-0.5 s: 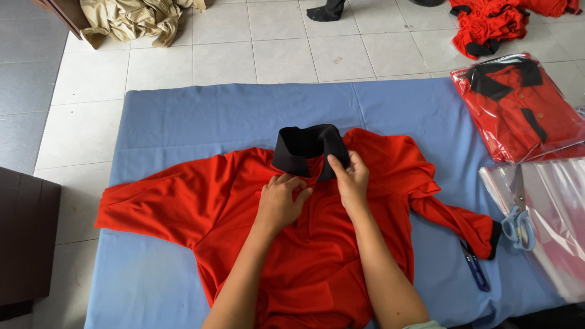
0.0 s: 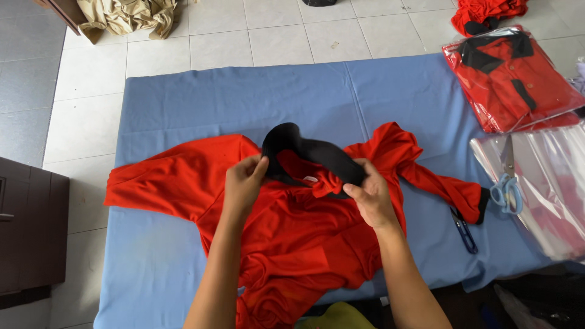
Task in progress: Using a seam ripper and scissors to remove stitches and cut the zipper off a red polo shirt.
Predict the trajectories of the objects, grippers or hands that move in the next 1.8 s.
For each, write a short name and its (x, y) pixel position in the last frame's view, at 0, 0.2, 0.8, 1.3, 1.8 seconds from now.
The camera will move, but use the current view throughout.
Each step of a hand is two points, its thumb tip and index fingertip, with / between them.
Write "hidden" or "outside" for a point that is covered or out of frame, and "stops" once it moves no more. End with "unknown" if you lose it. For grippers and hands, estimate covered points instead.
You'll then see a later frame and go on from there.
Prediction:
red polo shirt with black collar: (297, 215) (303, 226) (295, 256) (299, 255) (298, 248)
left hand: (266, 159)/(270, 159) (248, 199)/(261, 197) (218, 218)/(229, 235) (289, 257)/(266, 222) (219, 233)/(228, 203)
right hand: (339, 186)/(345, 165) (361, 186)/(373, 172) (366, 203)/(353, 201) (371, 210)/(352, 195) (366, 227)/(352, 214)

